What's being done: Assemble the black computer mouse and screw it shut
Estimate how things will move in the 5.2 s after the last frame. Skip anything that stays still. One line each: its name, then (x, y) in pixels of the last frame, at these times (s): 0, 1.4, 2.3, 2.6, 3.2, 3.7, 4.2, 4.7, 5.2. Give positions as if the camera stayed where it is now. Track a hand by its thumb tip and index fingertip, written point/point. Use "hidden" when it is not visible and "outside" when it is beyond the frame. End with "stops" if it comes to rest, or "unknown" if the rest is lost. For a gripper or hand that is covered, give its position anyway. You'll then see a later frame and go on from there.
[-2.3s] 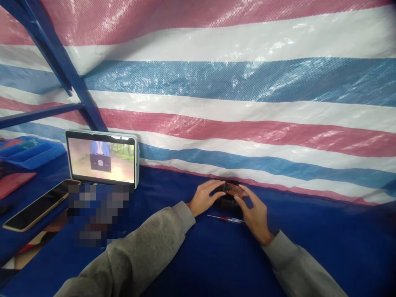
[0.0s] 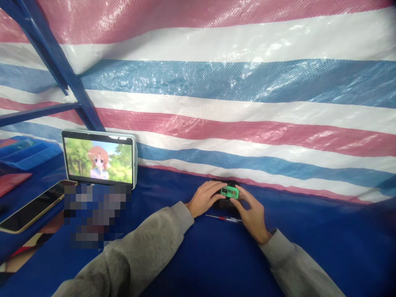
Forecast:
small green and brown circuit board: (230, 192) (230, 192) (231, 193) (230, 196) (225, 201) stops
left hand: (226, 197)/(228, 186) (226, 198)/(228, 184) (226, 199)/(228, 185) (225, 199)/(226, 190) (223, 204)/(221, 197) (222, 204)/(221, 197) (222, 204)/(220, 198) (222, 203)/(221, 197) (224, 198)/(225, 180)
right hand: (233, 198)/(235, 186) (234, 198)/(236, 187) (237, 198)/(237, 208) (242, 196)/(238, 205) (243, 196)/(237, 197) (243, 196)/(236, 198) (239, 193)/(236, 187) (240, 192)/(239, 190) (246, 183)/(246, 189)

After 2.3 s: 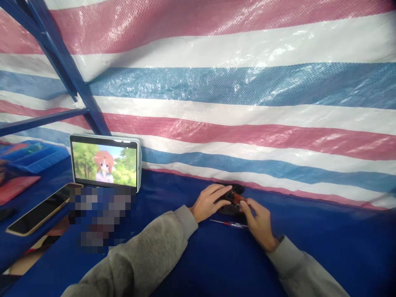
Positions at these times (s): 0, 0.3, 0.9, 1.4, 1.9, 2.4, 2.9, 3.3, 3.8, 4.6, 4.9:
small green and brown circuit board: (236, 198) (234, 200) (230, 206) (230, 206) (230, 207) (230, 207) (230, 207) hidden hidden hidden hidden
black mouse top shell: (233, 188) (233, 188) (233, 188) (233, 188) (230, 191) (233, 192) (238, 194) (235, 199) (233, 202) stops
left hand: (230, 203)/(232, 189) (229, 204)/(230, 195) (228, 209)/(226, 202) (227, 208)/(225, 202) (227, 208)/(225, 202) (226, 207)/(225, 202) (228, 202)/(230, 184) (229, 206)/(232, 188) (228, 216)/(232, 186) stops
right hand: (242, 203)/(243, 213) (247, 200)/(243, 210) (249, 200)/(241, 202) (248, 200)/(241, 202) (244, 198)/(240, 191) (245, 196)/(244, 195) (252, 188)/(251, 194) (238, 208)/(236, 190) (237, 209)/(232, 194) (236, 211)/(228, 198) (235, 211)/(227, 198)

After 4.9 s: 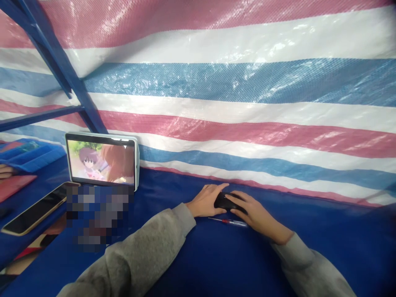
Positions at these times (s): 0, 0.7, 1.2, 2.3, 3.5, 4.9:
small screwdriver with clear and red handle: (228, 222) (228, 222) (228, 222) (227, 222) (245, 194) (256, 194)
left hand: (226, 214)/(229, 185) (227, 213)/(230, 186) (227, 210)/(227, 185) (222, 191)/(227, 188) (226, 203)/(227, 188) (226, 206)/(227, 186)
right hand: (233, 209)/(225, 196) (233, 208)/(224, 197) (235, 208)/(228, 191) (246, 222)/(244, 222) (258, 187)/(260, 187) (268, 183)/(270, 184)

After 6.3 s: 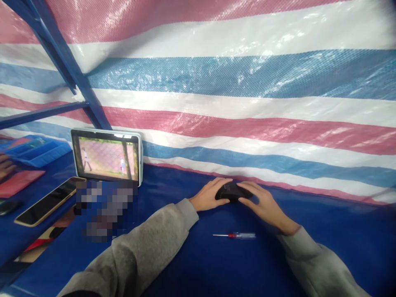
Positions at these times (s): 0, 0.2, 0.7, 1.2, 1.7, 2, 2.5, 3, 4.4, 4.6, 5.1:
small green and brown circuit board: hidden (222, 192) (223, 196) (223, 194) (225, 195) (226, 195) (228, 196) (226, 184) (232, 191) (233, 191) (230, 199)
black mouse top shell: (232, 195) (227, 194) (229, 197) (227, 196) (223, 195) (226, 196) (231, 192) (226, 185) stops
black mouse base: (234, 190) (244, 184) (250, 190) (243, 196) (239, 200) (249, 192) (257, 182) (230, 208) (229, 206) stops
left hand: (230, 202)/(233, 180) (230, 202)/(231, 176) (230, 206)/(235, 189) (231, 204)/(234, 185) (219, 181)/(223, 175) (222, 183)/(223, 176) (230, 203)/(235, 193) (224, 187)/(227, 177) (231, 222)/(229, 197) (230, 223)/(233, 195) (229, 217)/(226, 191)
right hand: (241, 198)/(238, 185) (250, 189)/(250, 180) (252, 195)/(252, 187) (240, 195)/(238, 190) (234, 204)/(230, 192) (250, 195)/(245, 184) (259, 182)/(255, 180) (238, 197)/(238, 201) (239, 197)/(235, 189) (240, 197)/(237, 190) (234, 203)/(231, 196)

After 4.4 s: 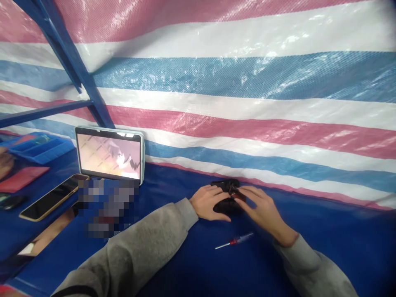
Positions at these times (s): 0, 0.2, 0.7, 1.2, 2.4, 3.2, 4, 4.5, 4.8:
small green and brown circuit board: (233, 191) (234, 192) (231, 200) (229, 203) stops
black mouse top shell: (226, 185) (226, 185) (226, 185) (226, 185) (226, 185) (228, 187) (230, 188) (234, 187) (233, 190)
left hand: (231, 223)/(230, 197) (230, 224)/(233, 196) (230, 218)/(227, 192) (231, 216)/(227, 196) (223, 208)/(223, 200) (226, 208)/(224, 200) (226, 207)/(226, 199) (226, 199)/(223, 178) (226, 200)/(226, 179)
right hand: (239, 198)/(236, 190) (240, 198)/(238, 191) (235, 204)/(231, 197) (230, 207)/(228, 199) (244, 203)/(245, 207) (244, 197)/(239, 189) (242, 197)/(239, 198) (249, 188)/(249, 187) (248, 187)/(245, 188)

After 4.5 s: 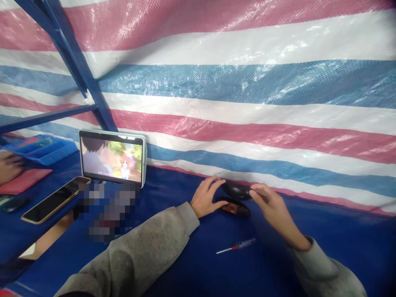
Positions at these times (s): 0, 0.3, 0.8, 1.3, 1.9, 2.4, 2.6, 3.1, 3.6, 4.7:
black mouse top shell: (236, 191) (235, 194) (234, 201) (231, 203) (231, 203) (231, 204) (231, 202) (232, 200) (230, 196) (230, 197)
small screwdriver with clear and red handle: (237, 247) (237, 247) (237, 247) (237, 247) (237, 247) (237, 247) (237, 247) (237, 247) (236, 243) (279, 228)
left hand: (228, 203)/(225, 182) (228, 204)/(228, 183) (230, 219)/(230, 184) (227, 216)/(231, 186) (227, 216)/(232, 188) (227, 216)/(232, 188) (227, 215)/(231, 189) (230, 210)/(234, 196) (228, 203)/(230, 191) (228, 204)/(231, 192)
right hand: (252, 192)/(251, 191) (251, 191)/(247, 192) (241, 209)/(234, 191) (239, 213)/(230, 197) (239, 212)/(230, 197) (239, 212)/(229, 197) (239, 213)/(231, 195) (242, 200)/(238, 193) (251, 242)/(247, 236) (272, 210)/(278, 216)

